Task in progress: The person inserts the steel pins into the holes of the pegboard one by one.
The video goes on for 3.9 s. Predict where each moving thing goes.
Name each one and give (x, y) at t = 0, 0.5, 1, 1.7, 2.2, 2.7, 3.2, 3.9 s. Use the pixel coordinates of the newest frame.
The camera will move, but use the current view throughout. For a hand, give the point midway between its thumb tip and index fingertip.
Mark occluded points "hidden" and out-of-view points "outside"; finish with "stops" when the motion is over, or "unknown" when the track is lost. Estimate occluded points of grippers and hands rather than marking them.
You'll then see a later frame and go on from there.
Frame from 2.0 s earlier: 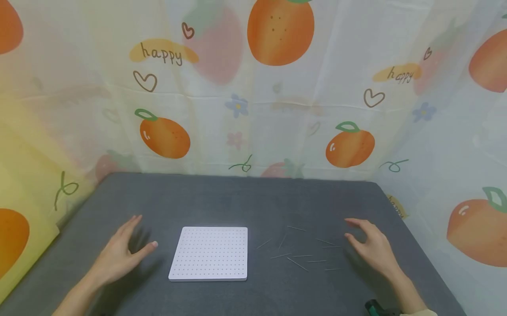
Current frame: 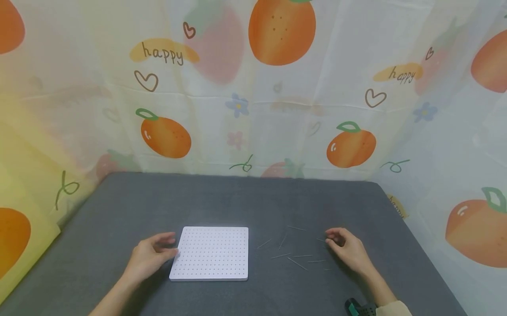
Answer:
thin steel pin: (323, 241) (323, 241) (323, 241) (322, 241) (322, 241) (323, 240) (321, 235) (303, 229)
right hand: (321, 236) (320, 239) (320, 240) (320, 241) (321, 241) (321, 239) (319, 235) (301, 228)

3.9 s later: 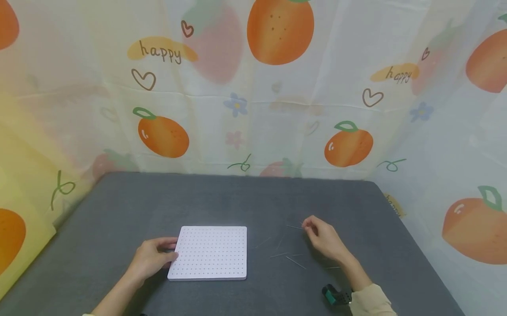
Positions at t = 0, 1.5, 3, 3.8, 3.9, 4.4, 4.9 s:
thin steel pin: (302, 228) (253, 223) (221, 232) stops
right hand: (299, 227) (249, 219) (219, 227) (215, 229) (215, 229) (218, 231) (231, 228)

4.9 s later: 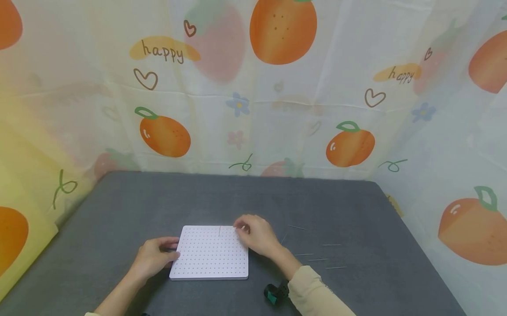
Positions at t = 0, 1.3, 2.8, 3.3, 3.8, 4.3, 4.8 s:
right hand: (233, 227) (281, 215) (290, 227) stops

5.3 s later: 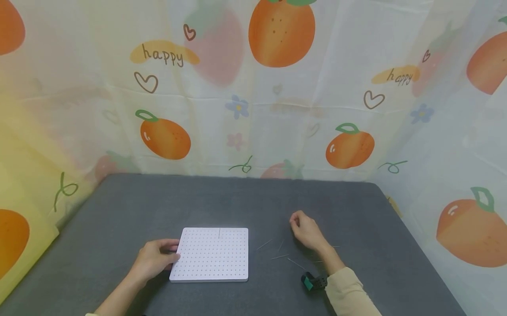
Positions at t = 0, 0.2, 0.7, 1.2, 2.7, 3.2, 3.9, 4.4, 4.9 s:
thin steel pin: (289, 222) (285, 219) (268, 221) (251, 225) (227, 234) stops
right hand: (286, 220) (281, 219) (266, 219) (248, 221) (224, 229) (223, 232) (240, 230) (262, 227) (274, 231)

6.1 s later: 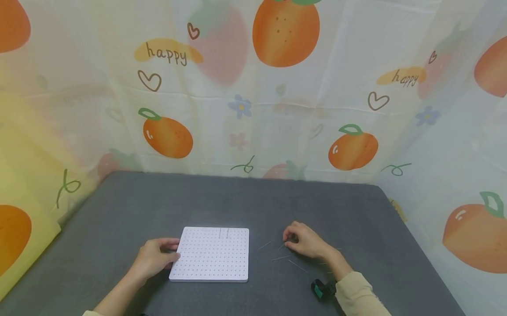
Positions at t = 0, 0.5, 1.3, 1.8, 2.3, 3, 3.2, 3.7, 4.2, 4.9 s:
thin steel pin: (283, 243) (283, 244) (283, 238) (271, 233) (255, 232) (234, 236) (231, 237) (225, 237) stops
right hand: (280, 242) (280, 243) (278, 235) (267, 230) (252, 228) (231, 232) (228, 233) (224, 234) stops

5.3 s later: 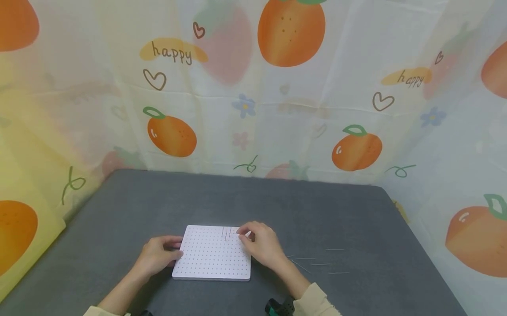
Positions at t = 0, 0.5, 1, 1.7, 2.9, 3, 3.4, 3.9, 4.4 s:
thin steel pin: (270, 244) (270, 244) (270, 244) (270, 244) (268, 246) (268, 246) (267, 244) (267, 239) (259, 233)
right hand: (236, 235) (251, 231) (260, 232) (265, 237) (265, 243) (265, 243) (264, 242) (264, 235) (255, 229)

